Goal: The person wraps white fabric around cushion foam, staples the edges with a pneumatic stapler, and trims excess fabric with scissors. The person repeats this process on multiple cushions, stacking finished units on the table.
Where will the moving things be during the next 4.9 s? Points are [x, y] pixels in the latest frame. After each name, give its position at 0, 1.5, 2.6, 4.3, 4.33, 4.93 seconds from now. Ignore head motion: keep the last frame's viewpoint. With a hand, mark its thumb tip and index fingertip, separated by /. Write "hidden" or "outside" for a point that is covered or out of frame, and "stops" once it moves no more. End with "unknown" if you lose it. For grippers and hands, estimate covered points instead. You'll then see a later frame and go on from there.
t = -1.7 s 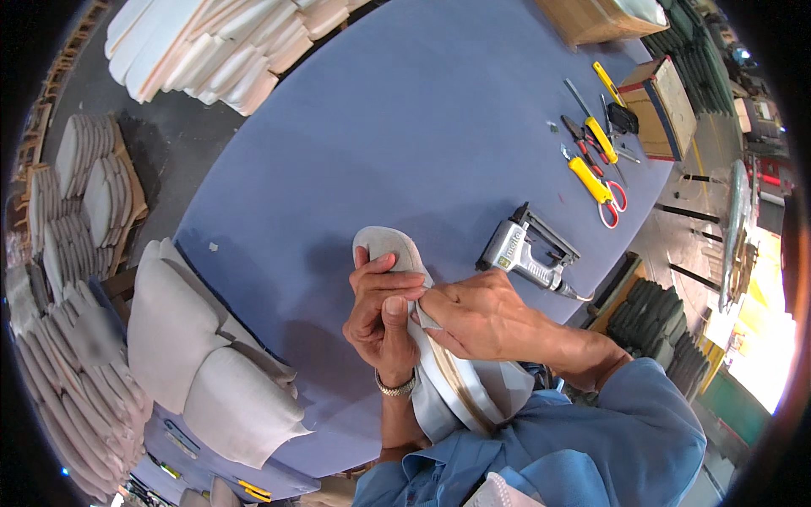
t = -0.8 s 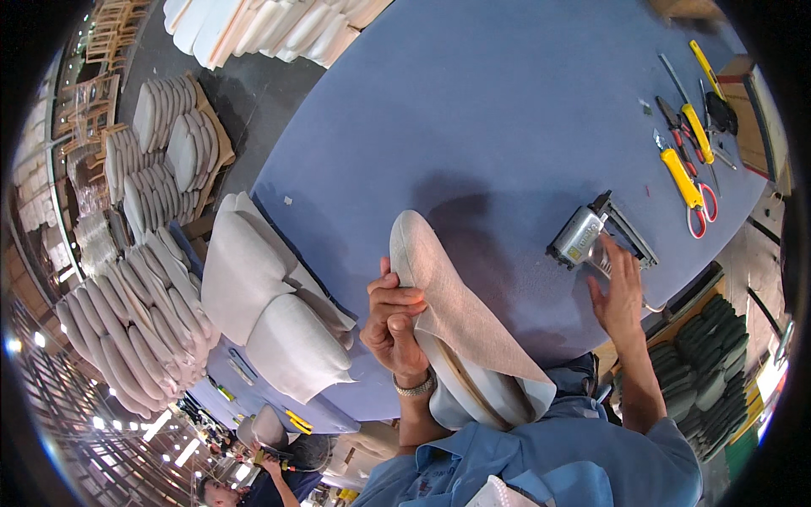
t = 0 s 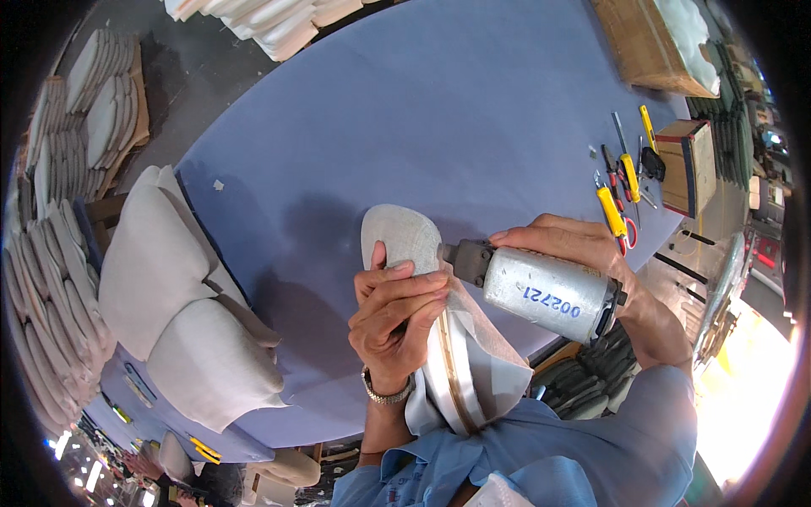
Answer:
white fabric-covered cushion: [444, 327] [428, 322] [405, 356] [380, 473] [380, 468] [423, 404]
silver pneumatic stapler: [539, 286] [506, 285] [519, 261] [534, 263] stops
left hand: [445, 300]/[442, 296] [420, 175]/[433, 209] [383, 191]/[371, 193] [374, 503]/[350, 506] [370, 497]/[346, 500] [384, 436]/[362, 428]
right hand: [538, 329]/[498, 236] [503, 356]/[455, 228] [520, 287]/[516, 224] [434, 399]/[422, 379] [437, 387]/[425, 372] [512, 344]/[506, 337]

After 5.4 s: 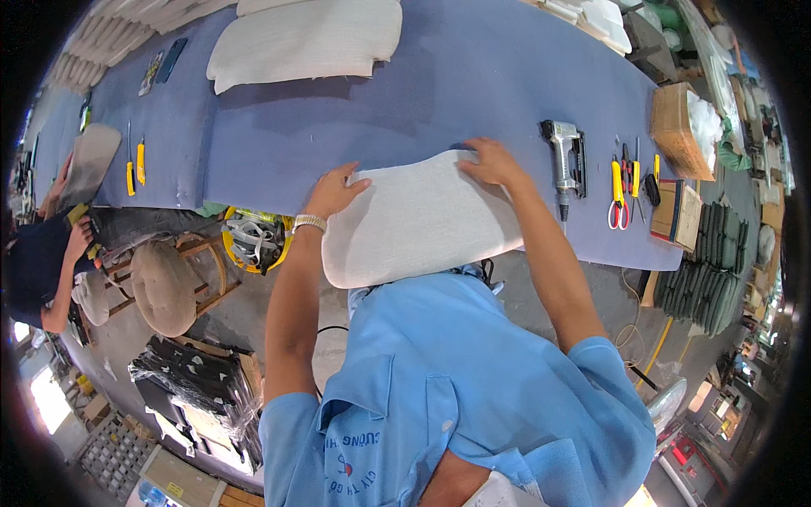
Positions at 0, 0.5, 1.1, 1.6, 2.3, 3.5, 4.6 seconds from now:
white fabric-covered cushion: [418, 218] [425, 226] [426, 226] [435, 226] [429, 221] [418, 221] [425, 190]
left hand: [364, 185]/[353, 166] [380, 177]/[369, 179] [380, 159]/[369, 171] [379, 162]/[367, 171] [364, 160]/[353, 167] [662, 417]/[652, 371] [326, 252]/[320, 239]
right hand: [462, 162]/[467, 144] [417, 176]/[428, 168] [401, 164]/[421, 172] [429, 162]/[441, 161] [440, 151]/[445, 150] [494, 165]/[498, 162] [523, 144]/[527, 138]

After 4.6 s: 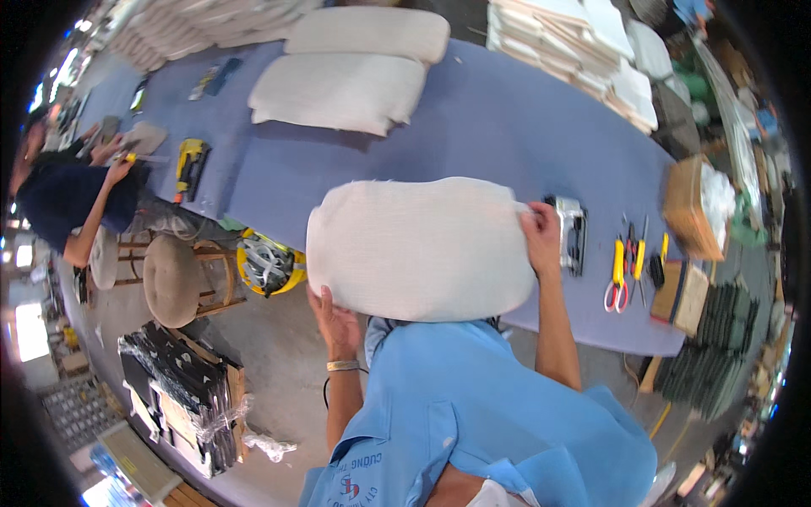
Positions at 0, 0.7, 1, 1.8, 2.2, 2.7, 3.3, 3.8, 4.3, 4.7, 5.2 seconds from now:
white fabric-covered cushion: [418, 250] [416, 208] [405, 197] [444, 184] [452, 269] [486, 261] [485, 273] [464, 290] [454, 284] [448, 278] [454, 287]
red and white scissors: [617, 285] [617, 285] [617, 285] [617, 285] [617, 285] [623, 277] [574, 312] [540, 247] [534, 252] [533, 248] [547, 257]
left hand: [317, 288]/[317, 276] [306, 161]/[337, 145] [309, 133]/[340, 125] [407, 255]/[385, 208] [421, 303]/[421, 249] [488, 225]/[496, 196] [502, 231]/[523, 218] [508, 236]/[520, 222] [506, 235]/[516, 230] stops
right hand: [521, 217]/[528, 211] [487, 259]/[495, 205] [448, 211]/[455, 179] [501, 149]/[476, 150] [499, 233]/[487, 230] [607, 282]/[615, 277] [561, 312]/[575, 304] [521, 245]/[542, 231] [509, 237]/[516, 231] [509, 232]/[515, 225] [526, 241]/[531, 240]

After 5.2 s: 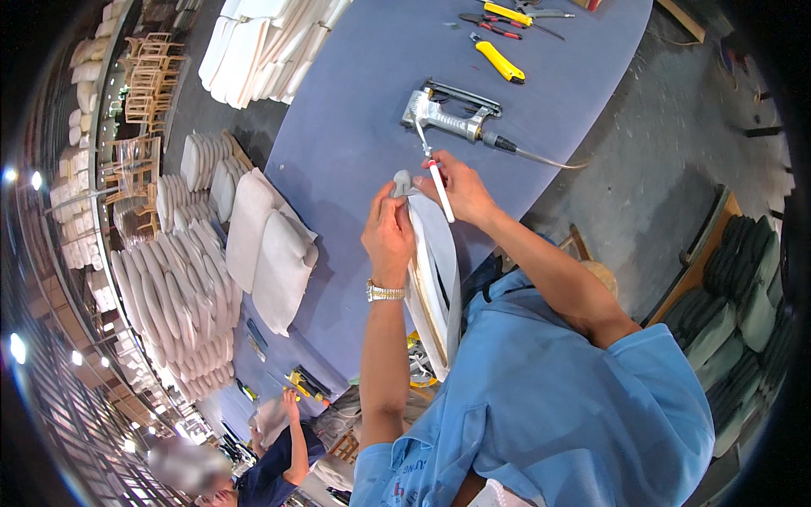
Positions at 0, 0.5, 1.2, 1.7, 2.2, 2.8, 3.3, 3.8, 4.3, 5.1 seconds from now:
red and white scissors: [433, 171] [442, 254] [446, 255] [446, 255] [437, 249] [431, 248] [433, 248] [430, 247] [432, 244] [442, 258]
right hand: [416, 187]/[427, 171] [431, 246]/[439, 265] [430, 239]/[429, 261] [428, 243]/[433, 268] [425, 236]/[421, 258] [415, 234]/[416, 259] [418, 232]/[414, 256] [419, 229]/[413, 254] [416, 236]/[422, 257] [431, 254]/[432, 268]

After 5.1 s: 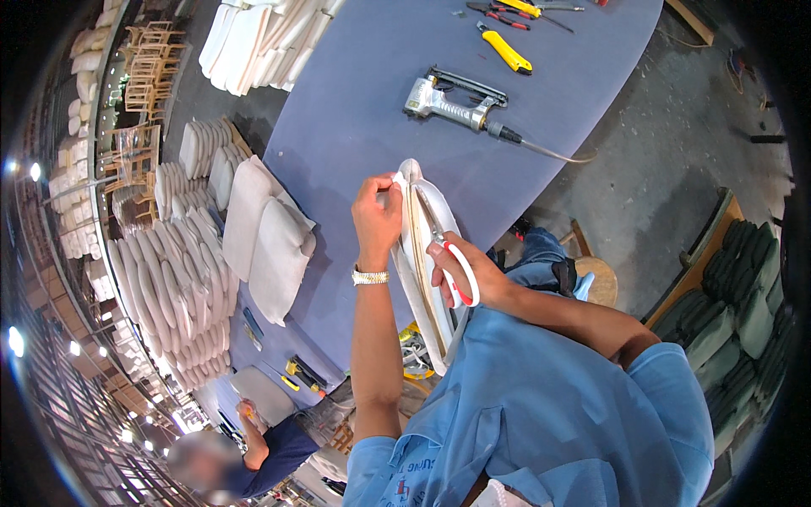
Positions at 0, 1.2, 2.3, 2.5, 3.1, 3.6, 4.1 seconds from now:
white fabric-covered cushion: [428, 269] [435, 268] [367, 203] [366, 207] [354, 210] [355, 212] [357, 220]
red and white scissors: [445, 251] [463, 239] [337, 219] [335, 217] [367, 240] [371, 250] [422, 253]
left hand: [396, 184]/[391, 184] [397, 153]/[422, 159] [378, 258]/[378, 255] [381, 256]/[375, 257] [377, 268]/[361, 257] [387, 268]/[348, 254] [388, 274]/[355, 249]
right hand: [432, 245]/[432, 260] [441, 242]/[436, 224] [347, 217]/[326, 219] [349, 219]/[324, 215] [379, 250]/[357, 234] [378, 259]/[359, 245] [432, 255]/[399, 259]

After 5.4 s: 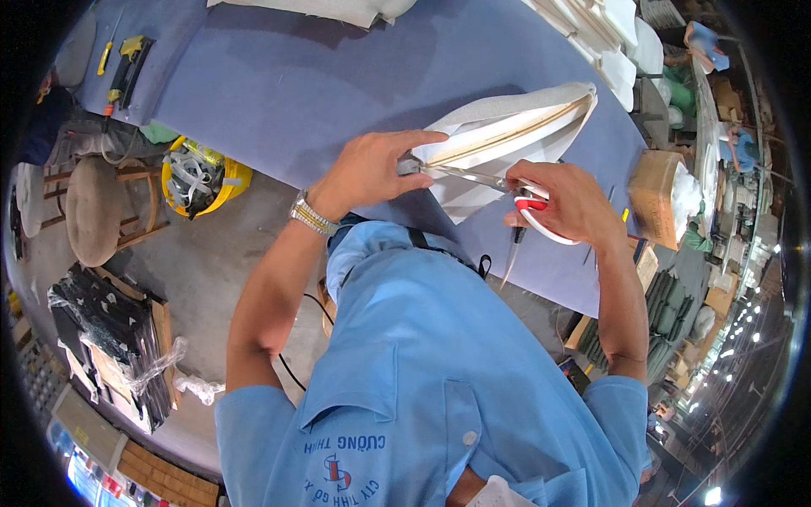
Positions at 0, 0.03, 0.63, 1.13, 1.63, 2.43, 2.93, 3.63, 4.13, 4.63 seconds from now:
red and white scissors: [513, 190] [515, 190] [507, 181] [505, 178] [503, 183] [507, 179] [503, 178] stops
left hand: [427, 186]/[442, 140] [428, 188]/[444, 140] [438, 199]/[456, 137] [437, 199]/[454, 134] [436, 203]/[454, 138] [437, 202]/[453, 133] [437, 201]/[455, 134] [437, 201]/[455, 131] [435, 198]/[452, 125] [435, 198]/[451, 124]
right hand: [509, 223]/[517, 185] [510, 223]/[518, 184] [503, 217]/[510, 179] [500, 210]/[498, 175] [513, 198]/[501, 177] [504, 203]/[507, 173] [504, 194]/[500, 169] [502, 193]/[501, 169] stops

